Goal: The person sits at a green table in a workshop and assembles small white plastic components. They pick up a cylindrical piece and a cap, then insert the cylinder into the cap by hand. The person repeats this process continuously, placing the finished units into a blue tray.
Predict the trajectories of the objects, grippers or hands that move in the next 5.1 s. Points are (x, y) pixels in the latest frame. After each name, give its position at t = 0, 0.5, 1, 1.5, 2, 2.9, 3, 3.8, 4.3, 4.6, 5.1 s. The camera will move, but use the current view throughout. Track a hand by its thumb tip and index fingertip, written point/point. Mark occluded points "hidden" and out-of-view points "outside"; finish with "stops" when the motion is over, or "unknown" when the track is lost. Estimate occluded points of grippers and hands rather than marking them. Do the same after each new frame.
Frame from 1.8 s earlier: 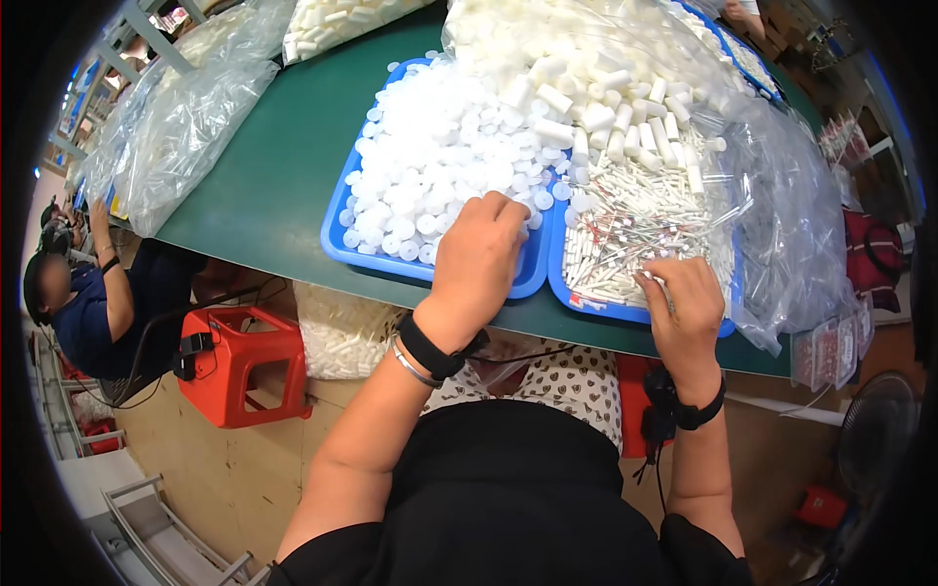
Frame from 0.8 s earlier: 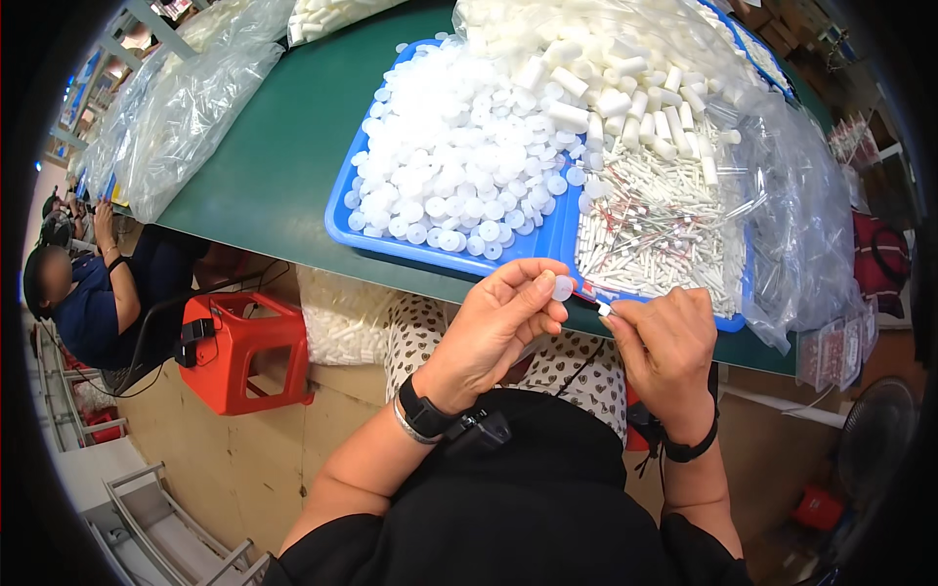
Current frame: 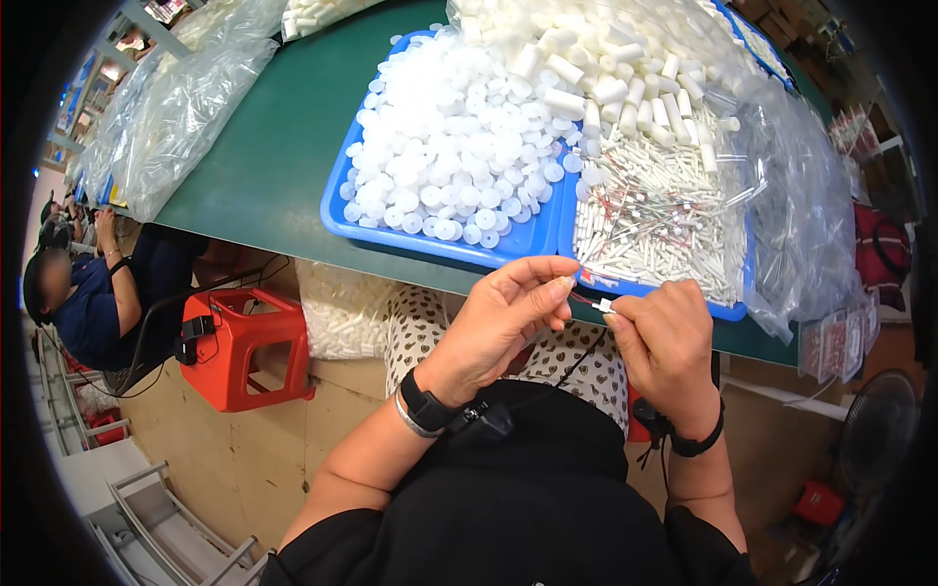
translucent round plastic cap: (566, 281) (569, 285) (571, 290) (578, 300) (577, 299) (543, 261) (543, 251) (562, 264) (533, 232) (533, 240) (571, 283)
thin white rod with red wires: (607, 306) (601, 319) (604, 314) (592, 309) (587, 305) (570, 272) (569, 262) (586, 272) (556, 240) (556, 257) (595, 282)
white foam cylinder: hidden hidden hidden hidden hidden hidden hidden hidden hidden (641, 107) (645, 212)
left hand: (561, 283)/(575, 267) (564, 283)/(578, 267) (567, 287)/(580, 273) (568, 294)/(586, 285) (569, 299)/(588, 294) (531, 254)/(551, 239) (528, 243)/(546, 226) (552, 262)/(570, 246) (520, 226)/(543, 214) (519, 231)/(541, 219) (582, 301)/(580, 256)
right hand: (614, 319)/(624, 313) (610, 325)/(621, 331) (612, 321)/(623, 319) (600, 319)/(609, 317) (588, 317)/(591, 318) (627, 279)/(628, 273) (628, 291)/(631, 282) (589, 283)/(590, 275) (625, 154)/(617, 146) (634, 138)/(641, 129) (653, 234)/(649, 209)

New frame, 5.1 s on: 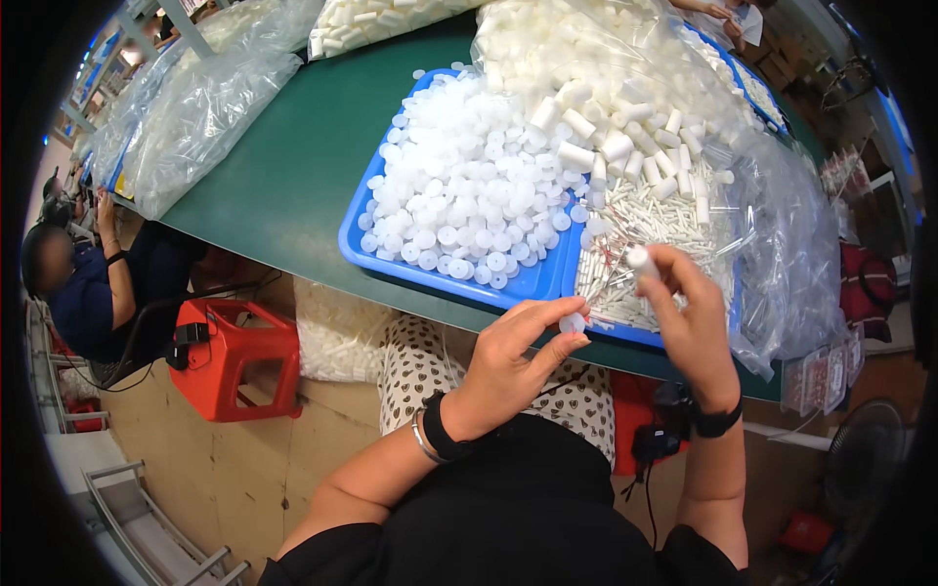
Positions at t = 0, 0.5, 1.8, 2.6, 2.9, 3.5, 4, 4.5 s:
translucent round plastic cap: (572, 324) (573, 349) (561, 344) (546, 333) (542, 342) (560, 372) (561, 361) (558, 351)
thin white rod with red wires: (594, 324) (584, 373) (598, 378) hidden hidden hidden hidden hidden
white foam cylinder: (640, 261) (597, 344) (581, 362) (576, 342) (571, 343) (576, 372) (581, 364) (569, 357)
clear plastic tube: hidden hidden (749, 228) (608, 353) (597, 349) hidden hidden hidden
left hand: (580, 340)/(581, 300) (574, 356)/(584, 336) (571, 337)/(573, 342) (567, 322)/(576, 324) (570, 339)/(576, 331) (590, 388)/(613, 343) (569, 340)/(605, 321) (548, 325)/(589, 316)
right hand: (646, 281)/(644, 258) (595, 363)/(591, 338) (737, 278)/(735, 251) (605, 377)/(615, 347) (593, 378)/(602, 346) (578, 383)/(577, 362) (575, 370)/(582, 351) (566, 364)/(573, 339)

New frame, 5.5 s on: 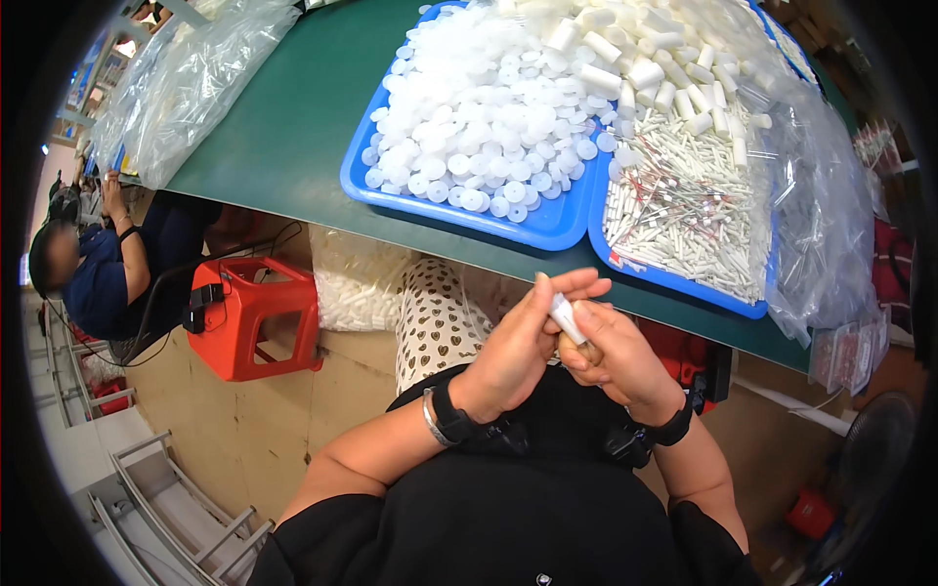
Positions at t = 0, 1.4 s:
left hand: (537, 273)/(592, 272) (552, 181)/(551, 169)
right hand: (579, 303)/(549, 330) (711, 212)/(718, 193)

